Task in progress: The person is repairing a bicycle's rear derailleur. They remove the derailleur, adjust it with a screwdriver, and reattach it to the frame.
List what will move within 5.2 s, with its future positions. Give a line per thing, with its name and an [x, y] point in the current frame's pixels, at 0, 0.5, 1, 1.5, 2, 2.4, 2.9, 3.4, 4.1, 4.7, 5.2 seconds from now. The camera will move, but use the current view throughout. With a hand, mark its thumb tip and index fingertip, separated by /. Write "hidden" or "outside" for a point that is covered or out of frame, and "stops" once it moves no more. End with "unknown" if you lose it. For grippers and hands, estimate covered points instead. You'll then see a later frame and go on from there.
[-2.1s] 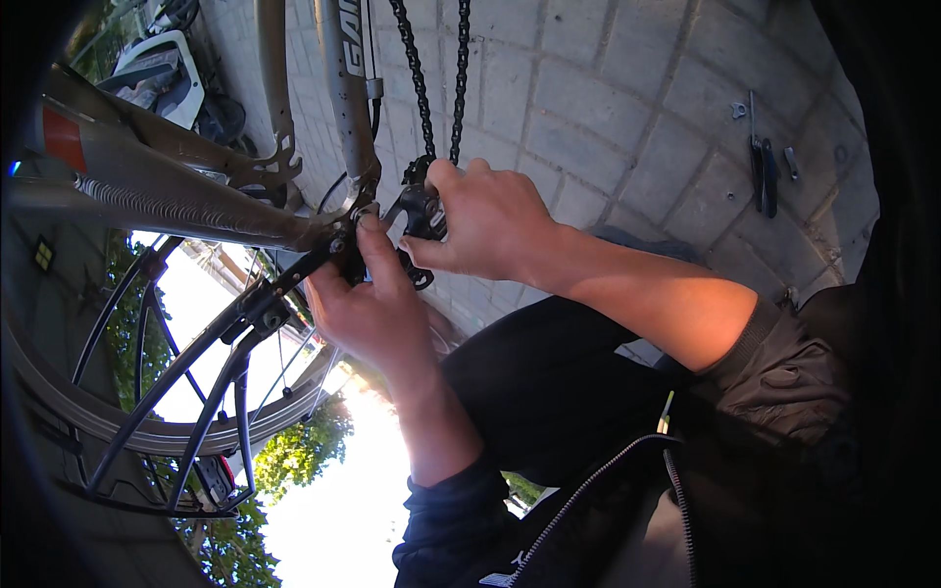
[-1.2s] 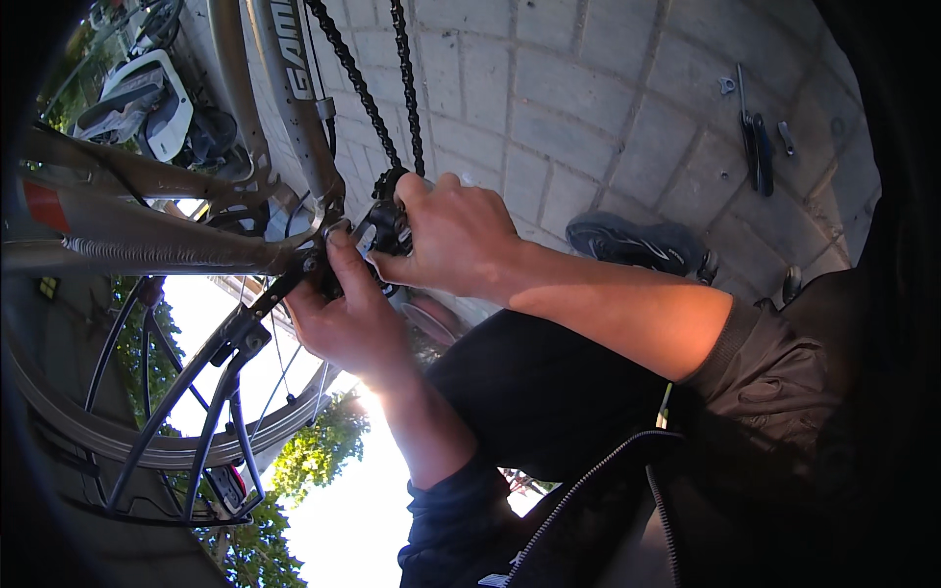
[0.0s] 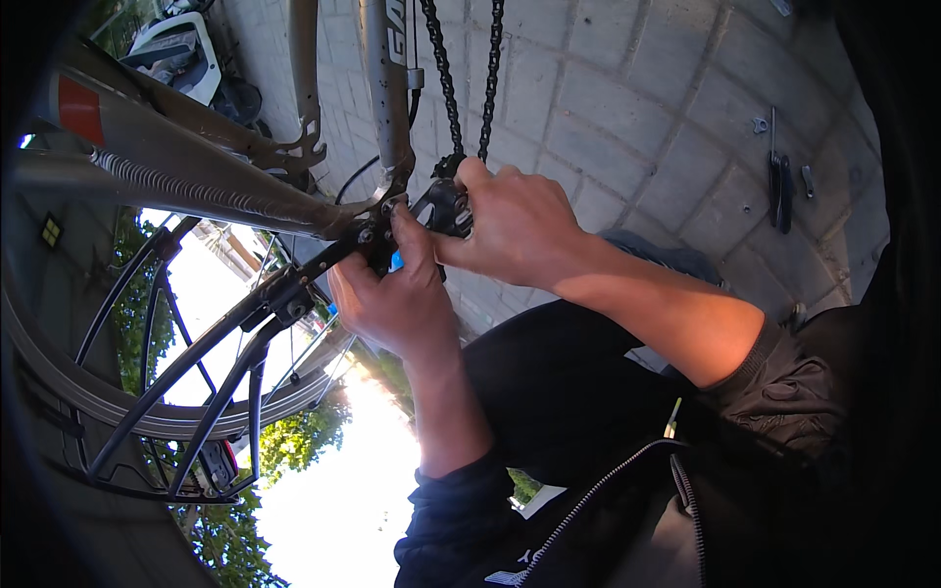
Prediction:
black rear derailleur: [441, 207] [443, 205] [444, 202] [445, 205] [444, 200] [444, 200] [445, 194] [437, 198] [421, 211] [426, 205] [432, 206]
right hand: [439, 244]/[481, 196] [434, 244]/[477, 195] [433, 241]/[474, 190] [435, 247]/[473, 188] [433, 243]/[473, 185] [432, 246]/[473, 186] [435, 242]/[474, 179] [423, 236]/[471, 186] [399, 229]/[434, 199] [406, 226]/[428, 189] [420, 224]/[430, 181]

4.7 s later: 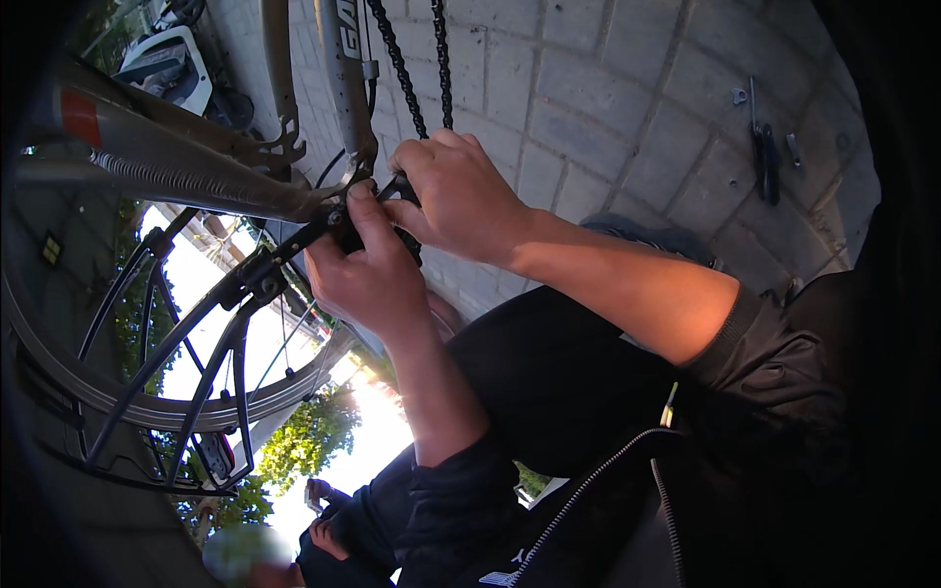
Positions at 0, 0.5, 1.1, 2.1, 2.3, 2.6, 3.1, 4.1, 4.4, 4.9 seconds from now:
black rear derailleur: [400, 191] [406, 192] [405, 187] [415, 177] [432, 171] [442, 164] [429, 175] [439, 166] [452, 176] [453, 169]
left hand: [359, 188]/[350, 201] [361, 187]/[353, 200] [365, 188]/[352, 202] [375, 175]/[356, 200] [393, 173]/[376, 197] [395, 173]/[387, 202] [385, 178]/[369, 203] [376, 153]/[356, 181] [390, 139]/[372, 160] [392, 129]/[377, 147]
right hand: [382, 213]/[402, 176] [396, 210]/[402, 169] [399, 208]/[405, 170] [397, 196]/[409, 163] [417, 184]/[423, 160] [419, 177]/[423, 156] [415, 204]/[414, 159] [634, 128]/[650, 111] [512, 324]/[515, 276] [324, 495]/[299, 446]

